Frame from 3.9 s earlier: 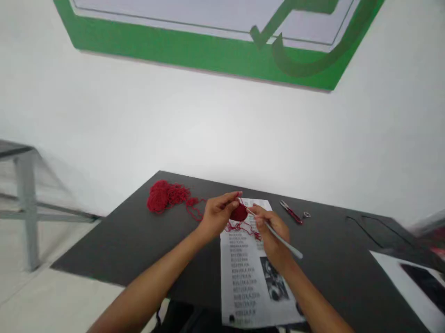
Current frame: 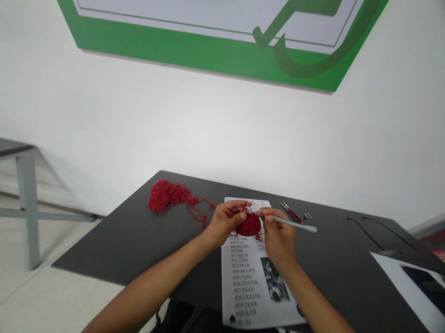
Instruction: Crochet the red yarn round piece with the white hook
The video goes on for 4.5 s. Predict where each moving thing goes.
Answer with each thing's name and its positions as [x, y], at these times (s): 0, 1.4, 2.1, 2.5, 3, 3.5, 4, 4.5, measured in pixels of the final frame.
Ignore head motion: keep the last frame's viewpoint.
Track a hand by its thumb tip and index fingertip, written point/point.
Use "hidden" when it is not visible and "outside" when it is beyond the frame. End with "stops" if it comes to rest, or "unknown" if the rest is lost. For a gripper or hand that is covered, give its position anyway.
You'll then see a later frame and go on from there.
red round crochet piece: [249, 225] [247, 218] [242, 213] [242, 214] [251, 216] [246, 226] [245, 231] [242, 227]
white crochet hook: [284, 221] [266, 245] [273, 234] [279, 223] [284, 226] [281, 234] [278, 231] hidden
left hand: [249, 216]/[249, 205] [251, 215]/[251, 204] [245, 208]/[245, 195] [244, 207]/[243, 196] [249, 218]/[252, 204] [250, 218]/[250, 203] [248, 224]/[251, 206] [243, 219]/[248, 203]
right hand: [266, 216]/[262, 214] [253, 223]/[248, 218] [253, 220]/[251, 220] [267, 212]/[261, 217] [261, 215]/[256, 215] [257, 222]/[253, 222] [260, 226]/[257, 226] unknown

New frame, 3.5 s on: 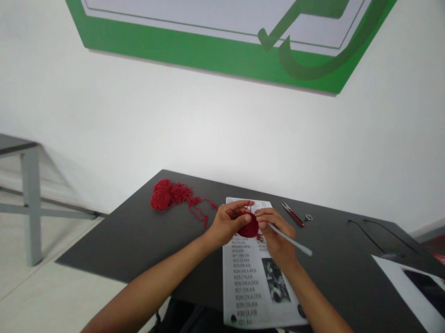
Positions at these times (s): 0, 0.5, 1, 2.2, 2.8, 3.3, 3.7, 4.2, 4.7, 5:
red round crochet piece: [248, 227] [247, 231] [245, 227] [252, 224] [250, 221] [247, 220] [247, 224] [250, 224] [246, 215] [249, 217]
white crochet hook: [283, 235] [281, 232] hidden [285, 218] [294, 225] [283, 247] [267, 252] [272, 248] [273, 244] [269, 251]
left hand: [252, 218]/[253, 204] [250, 224]/[254, 207] [246, 219]/[251, 203] [259, 225]/[257, 208] [259, 223]/[255, 209] [255, 221]/[256, 208] [251, 213]/[253, 205] [254, 212]/[256, 205] [252, 215]/[251, 201] [251, 210]/[252, 204]

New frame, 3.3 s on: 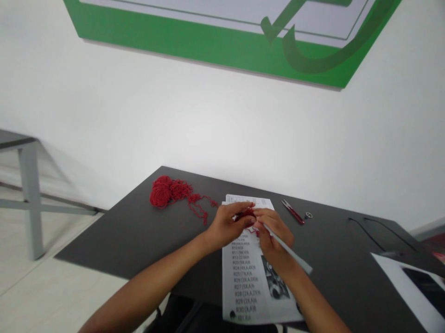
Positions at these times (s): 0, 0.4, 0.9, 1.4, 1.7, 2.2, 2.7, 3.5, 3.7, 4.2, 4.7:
red round crochet piece: [247, 217] [247, 222] [250, 222] [246, 213] [249, 215] [245, 214] [245, 210] [242, 210] [241, 210] [245, 215] [253, 218]
white crochet hook: [284, 245] [267, 250] [272, 246] [273, 242] [269, 249] [276, 237] [272, 241] [263, 240] [266, 240] [277, 217] [282, 225]
left hand: [255, 218]/[256, 205] [251, 211]/[253, 202] [254, 210]/[256, 203] [252, 212]/[251, 198] [251, 208]/[252, 202] [249, 209]/[250, 197] [244, 204]/[247, 192] [246, 202]/[244, 192] [246, 201]/[244, 193] [250, 208]/[248, 195] [252, 216]/[254, 202]
right hand: [258, 223]/[253, 221] [251, 224]/[245, 219] [255, 222]/[250, 217] [254, 219]/[251, 216] [256, 218]/[250, 214] [254, 219]/[251, 220] [254, 221]/[249, 223] [251, 222]/[243, 223] [251, 222]/[244, 221] [266, 208]/[262, 214] [261, 213]/[254, 215]

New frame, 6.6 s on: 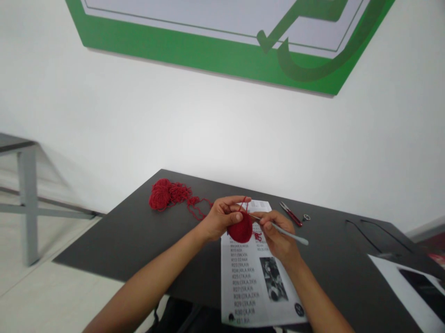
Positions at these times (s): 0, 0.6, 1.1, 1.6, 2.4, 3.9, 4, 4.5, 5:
red round crochet piece: [241, 228] [240, 229] [249, 222] [249, 225] [252, 222] [245, 220] [245, 217] [240, 209] [241, 209]
white crochet hook: [277, 227] [272, 224] [276, 230] [276, 229] [295, 222] [276, 245] [280, 240] [272, 239] [280, 234]
left hand: [243, 217]/[249, 200] [239, 214]/[247, 205] [254, 217]/[252, 199] [248, 216]/[250, 196] [253, 220]/[253, 197] [252, 215]/[250, 198] [250, 213]/[249, 196] [244, 207]/[244, 192] [244, 206]/[246, 194]
right hand: [264, 224]/[259, 224] [267, 216]/[261, 222] [257, 217]/[258, 216] [258, 219]/[259, 218] [277, 217]/[269, 218] [256, 228]/[251, 220] [258, 225]/[252, 220] [254, 223]/[250, 224] [262, 220]/[255, 222]

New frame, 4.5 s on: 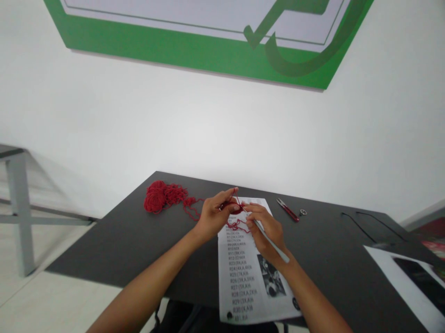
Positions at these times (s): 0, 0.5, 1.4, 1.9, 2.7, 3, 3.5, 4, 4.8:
red round crochet piece: [235, 208] [236, 208] [244, 218] [240, 226] [232, 226] [231, 226] [242, 221] [244, 222] [244, 213]
white crochet hook: [267, 237] [275, 231] [264, 247] [273, 232] [274, 228] [269, 224] [269, 222] [271, 223] [271, 233]
left hand: [239, 206]/[239, 190] [239, 205]/[240, 192] [243, 209]/[248, 202] [246, 225]/[249, 198] [232, 217]/[245, 199] [227, 213]/[244, 202] [245, 219]/[247, 201] [246, 220]/[247, 200] [245, 225]/[247, 196]
right hand: [249, 222]/[245, 222] [257, 218]/[251, 220] [250, 222]/[246, 220] [251, 223]/[251, 224] [259, 223]/[256, 223] [259, 217]/[256, 221] [259, 212]/[256, 214] [256, 214]/[257, 212] [251, 215]/[252, 213]

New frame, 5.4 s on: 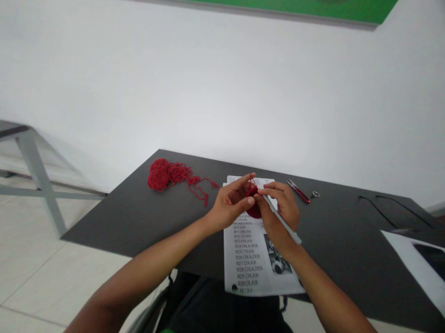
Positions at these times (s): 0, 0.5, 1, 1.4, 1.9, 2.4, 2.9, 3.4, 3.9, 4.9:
white crochet hook: [280, 217] [294, 219] [297, 222] [297, 222] [298, 223] [294, 224] [291, 229] [292, 228] [290, 226] [287, 230]
left hand: [255, 201]/[256, 175] [251, 205]/[260, 179] [249, 196]/[259, 181] [248, 196]/[259, 181] [248, 196]/[259, 181] [248, 197]/[257, 179] [249, 198]/[257, 179] [248, 199]/[256, 180] [247, 192]/[255, 180] [247, 195]/[253, 182]
right hand: [258, 195]/[258, 193] [269, 195]/[268, 195] [272, 195]/[271, 195] [272, 194]/[270, 195] [273, 194]/[270, 194] [269, 195]/[271, 195] [265, 199]/[268, 199] [267, 198]/[269, 198] [265, 198]/[267, 198] [263, 198]/[267, 198]

